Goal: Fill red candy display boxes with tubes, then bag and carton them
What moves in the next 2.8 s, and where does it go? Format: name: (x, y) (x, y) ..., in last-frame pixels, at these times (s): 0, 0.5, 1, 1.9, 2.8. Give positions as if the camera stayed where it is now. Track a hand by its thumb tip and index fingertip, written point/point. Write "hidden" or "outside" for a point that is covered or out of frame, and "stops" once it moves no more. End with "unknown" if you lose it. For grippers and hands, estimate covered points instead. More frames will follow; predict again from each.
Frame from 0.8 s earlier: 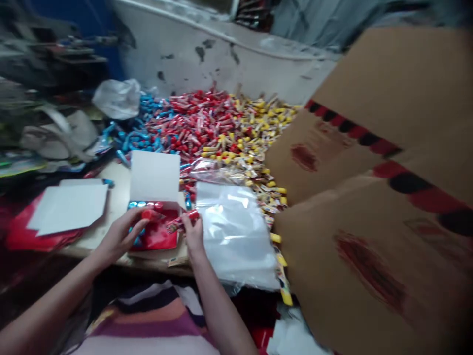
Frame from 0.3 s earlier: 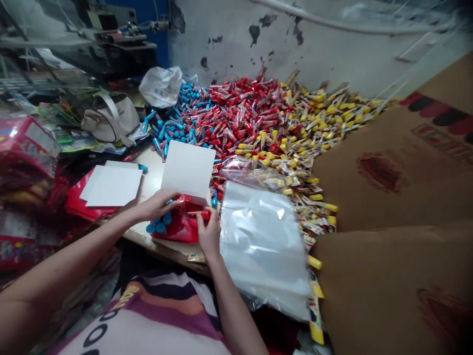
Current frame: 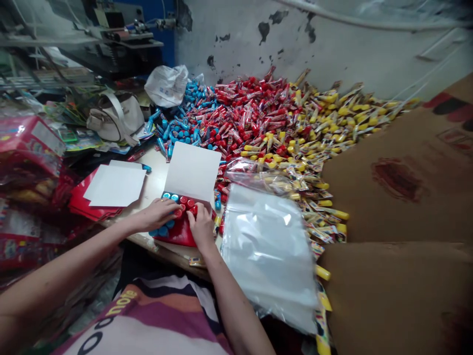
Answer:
red candy tube: hidden (216, 225) (215, 211) (188, 216) (188, 216)
right hand: (189, 212)/(193, 207) (216, 212)/(218, 207) (216, 208)/(216, 207) (187, 222)/(183, 223) (189, 223)/(187, 215)

